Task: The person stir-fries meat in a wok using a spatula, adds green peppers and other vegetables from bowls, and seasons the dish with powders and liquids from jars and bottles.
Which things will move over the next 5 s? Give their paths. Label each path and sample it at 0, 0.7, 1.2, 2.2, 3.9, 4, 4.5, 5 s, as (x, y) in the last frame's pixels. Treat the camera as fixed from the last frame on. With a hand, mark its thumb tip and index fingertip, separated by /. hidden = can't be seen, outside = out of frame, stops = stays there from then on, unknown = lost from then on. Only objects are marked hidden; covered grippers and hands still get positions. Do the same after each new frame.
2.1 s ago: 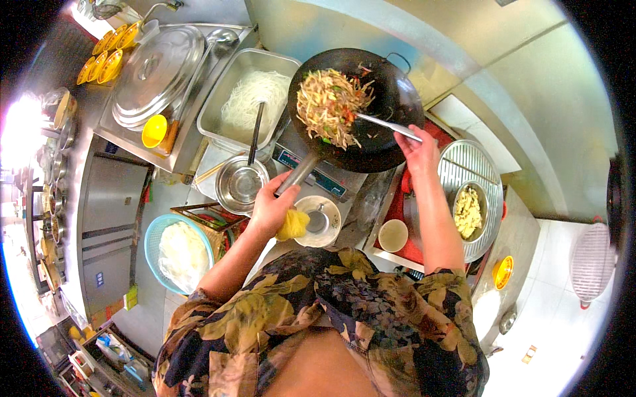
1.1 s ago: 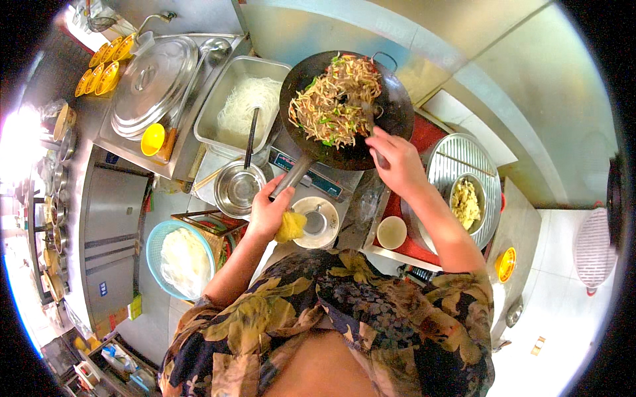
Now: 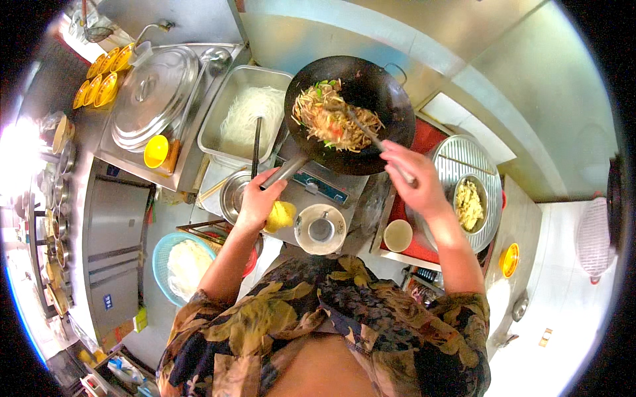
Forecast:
metal spatula: (367, 132) (373, 132) (408, 151) (148, 348) (75, 313) (75, 312) (74, 305) (73, 302)
yellow cloth: (280, 215) (287, 226) (295, 267) (183, 352) (85, 330) (84, 328) (82, 321) (81, 316)
left hand: (284, 182)/(280, 171) (292, 190)/(289, 181) (278, 246)/(294, 242) (154, 341)/(163, 332) (81, 322)/(83, 323) (80, 321)/(82, 322) (78, 314)/(80, 314) (77, 310)/(79, 310)
right hand: (390, 163)/(386, 151) (383, 163)/(381, 150) (427, 174)/(426, 165) (157, 333)/(156, 334) (69, 258)/(71, 256) (68, 257)/(69, 255) (70, 259)/(70, 258) (64, 258)/(65, 257)

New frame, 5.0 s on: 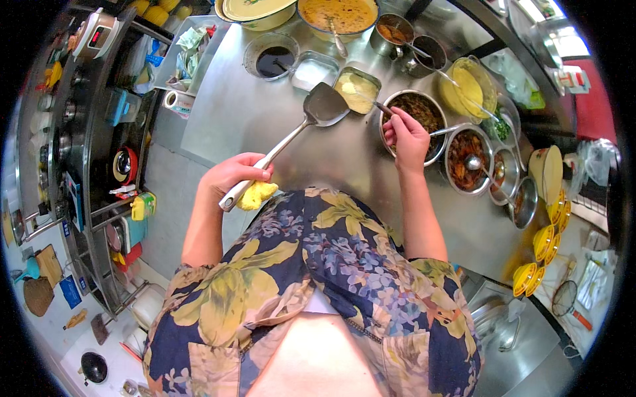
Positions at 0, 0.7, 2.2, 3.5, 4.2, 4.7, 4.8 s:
metal spatula: (284, 143) (277, 146) (330, 103) (394, 198) (351, 395) outside outside
yellow cloth: (256, 195) (249, 201) (284, 185) (310, 212) (319, 383) outside outside
glass bottle with pink cap and base: hidden hidden outside (488, 281) outside outside outside
left hand: (270, 176)/(268, 173) (263, 181)/(260, 180) (304, 153)/(298, 156) (346, 206)/(340, 204) (338, 390)/(333, 386) outside outside
right hand: (393, 117)/(391, 108) (387, 119)/(383, 113) (500, 19)/(513, 21) (484, 292)/(485, 283) outside outside outside

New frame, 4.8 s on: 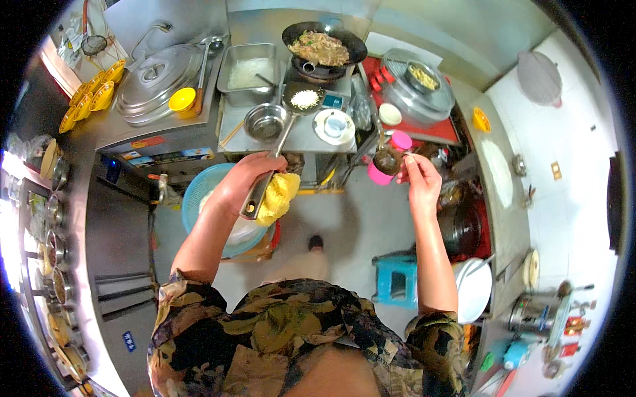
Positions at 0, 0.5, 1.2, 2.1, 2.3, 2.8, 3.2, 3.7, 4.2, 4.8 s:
metal spatula: (280, 142) (334, 74) (321, 49) (307, 51) (307, 52) (309, 55) (307, 58) (308, 57) (312, 54) (338, 49)
yellow cloth: (277, 198) (341, 112) (332, 74) (329, 77) (331, 78) (333, 81) (332, 85) (332, 84) (334, 81) (352, 73)
glass bottle with pink cap and base: (389, 159) (404, 85) (367, 36) (347, 35) (336, 35) (361, 42) (350, 39) (352, 50) (357, 43) (405, 36)
left hand: (279, 162)/(282, 169) (338, 86)/(340, 92) (334, 57)/(328, 65) (323, 60)/(318, 68) (323, 62)/(319, 69) (325, 64)/(321, 72) (323, 69)/(322, 74) (323, 68)/(321, 72) (327, 64)/(326, 70) (338, 52)/(344, 59)
right hand: (409, 158)/(404, 156) (417, 83)/(414, 83) (372, 30)/(369, 31) (345, 24)/(345, 25) (335, 24)/(336, 26) (356, 31)/(358, 34) (347, 28)/(349, 30) (347, 36)/(350, 39) (354, 31)/(356, 34) (415, 34)/(413, 37)

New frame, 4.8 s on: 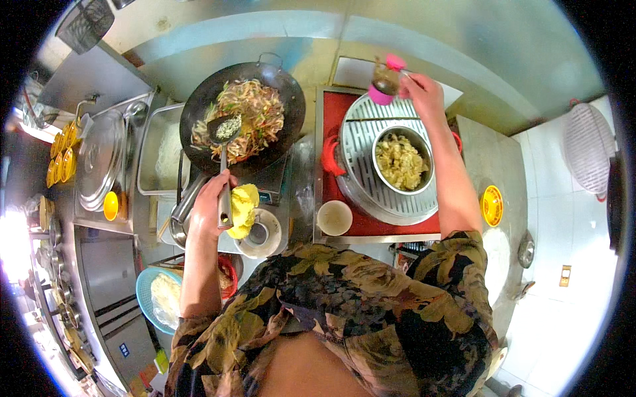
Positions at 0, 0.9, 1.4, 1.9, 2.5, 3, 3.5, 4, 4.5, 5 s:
metal spatula: (224, 164) (261, 149) (286, 106) (254, 111) (240, 165) (297, 93) (286, 81) (243, 133) (241, 122) (264, 73)
yellow cloth: (242, 209) (286, 179) (218, 243) (198, 229) (213, 233) (220, 231) (200, 224) (205, 225) (212, 226) (194, 221)
glass bottle with pink cap and base: (386, 79) (390, 96) stops
left hand: (224, 171)/(232, 182) (255, 145)/(272, 152) (205, 205)/(224, 216) (179, 200)/(187, 193) (199, 207)/(201, 200) (208, 209)/(205, 200) (191, 202)/(188, 198) (195, 202)/(192, 199) (199, 204)/(196, 201) (185, 197)/(183, 194)
right hand: (403, 79)/(400, 81) (302, 182)/(289, 142) (313, 84)/(313, 84) (278, 105)/(278, 100) (267, 176)/(254, 168) (311, 72)/(315, 75) (307, 70)/(308, 68) (268, 145)/(257, 137) (259, 129)/(251, 120) (288, 59)/(287, 56)

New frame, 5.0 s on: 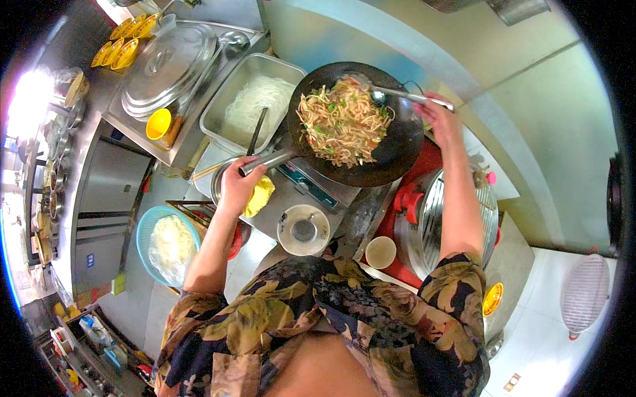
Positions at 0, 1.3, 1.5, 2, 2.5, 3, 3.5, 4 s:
metal spatula: (399, 94) (424, 116) (389, 116) (390, 132) (374, 167) (384, 147) (404, 135) (393, 122)
yellow cloth: (258, 195) (289, 223) stops
left hand: (263, 167)/(258, 161) (288, 195)/(278, 186) stops
right hand: (430, 99)/(427, 93) (449, 112)/(448, 111) (428, 121)/(425, 117) (433, 130)/(430, 130) (399, 202)/(394, 191) (390, 176)/(386, 167) (428, 149)/(426, 142) (416, 138)/(415, 130)

